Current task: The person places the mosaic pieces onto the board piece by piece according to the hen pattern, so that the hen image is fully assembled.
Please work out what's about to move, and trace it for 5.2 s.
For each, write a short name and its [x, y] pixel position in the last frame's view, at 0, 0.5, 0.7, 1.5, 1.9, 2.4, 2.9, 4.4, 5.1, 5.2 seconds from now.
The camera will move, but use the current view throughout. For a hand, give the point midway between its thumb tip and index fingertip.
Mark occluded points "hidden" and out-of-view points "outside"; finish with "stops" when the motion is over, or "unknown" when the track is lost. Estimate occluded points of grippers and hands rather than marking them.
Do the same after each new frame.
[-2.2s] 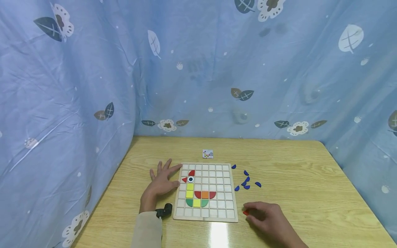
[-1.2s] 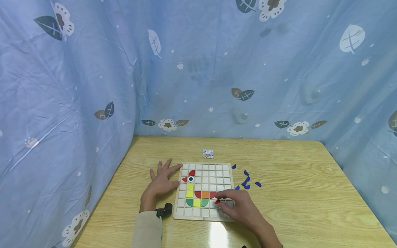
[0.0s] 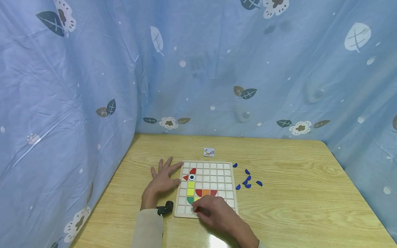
blue semicircle mosaic piece: [238, 187] [238, 187] [238, 187] [238, 187] [238, 187] [238, 187] [238, 186] [214, 183] [211, 185] [211, 185]
right hand: [195, 213] [196, 215] [199, 213] [242, 195] [242, 188] [238, 188] [238, 188] [213, 185] [211, 184] [210, 185]

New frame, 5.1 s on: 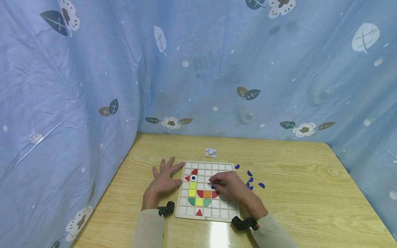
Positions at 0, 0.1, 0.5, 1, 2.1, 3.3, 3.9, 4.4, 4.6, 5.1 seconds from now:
blue semicircle mosaic piece: [251, 188] [251, 188] [251, 188] [251, 188] [251, 188] [239, 182] [223, 180] stops
right hand: [212, 186] [212, 186] [212, 189] [218, 187] [257, 191] [239, 183] [222, 182] stops

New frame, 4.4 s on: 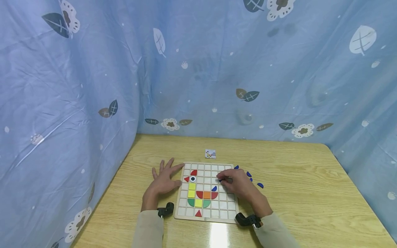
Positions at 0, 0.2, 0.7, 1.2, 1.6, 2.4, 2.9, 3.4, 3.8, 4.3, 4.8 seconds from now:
blue semicircle mosaic piece: [251, 179] [251, 179] [251, 179] [251, 179] [251, 179] [251, 179] [252, 185] [253, 189] [253, 188] [236, 184] [222, 188]
right hand: [220, 182] [219, 182] [219, 183] [236, 185] [258, 189] [254, 181] [253, 186] [253, 189] [252, 189] [235, 185] [222, 189]

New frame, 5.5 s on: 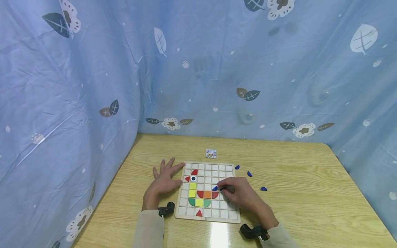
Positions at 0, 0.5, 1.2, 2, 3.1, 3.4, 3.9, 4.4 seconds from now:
blue semicircle mosaic piece: [246, 185] [246, 185] [246, 185] [246, 186] [228, 193] [223, 197] stops
right hand: [221, 190] [242, 193] [258, 189] [246, 188] [227, 196] [222, 199] [221, 200] [237, 194]

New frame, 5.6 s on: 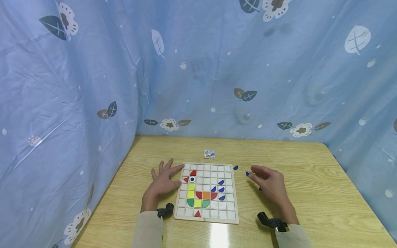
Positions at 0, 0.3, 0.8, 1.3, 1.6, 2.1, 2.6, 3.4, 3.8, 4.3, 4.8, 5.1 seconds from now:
blue semicircle mosaic piece: [247, 174] [247, 171] [247, 172] [231, 178] [228, 180] stops
blue semicircle mosaic piece: [261, 189] [261, 189] [261, 189] [261, 189] [261, 189] [261, 189] [261, 188] [261, 188] [257, 187] [252, 186] [239, 187] [231, 187]
right hand: [252, 173] [249, 171] [248, 172] [232, 179] [228, 181] [228, 182] [249, 187] [263, 190] [258, 187] [253, 187] [239, 187] [231, 188]

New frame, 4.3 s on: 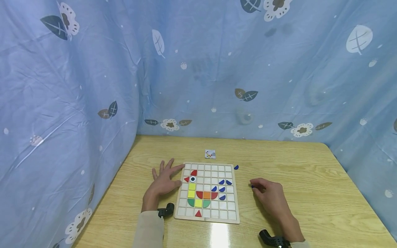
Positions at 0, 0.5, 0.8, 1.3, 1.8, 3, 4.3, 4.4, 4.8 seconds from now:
blue semicircle mosaic piece: [253, 186] [239, 187] [232, 187] [229, 189] stops
blue semicircle mosaic piece: [236, 167] [236, 167] [236, 167] [236, 167] [236, 167] hidden [238, 176] [239, 180] [232, 197]
right hand: [253, 187] [240, 187] [231, 188] [227, 189] [236, 183] [234, 165] [240, 177] [240, 181] [234, 197]

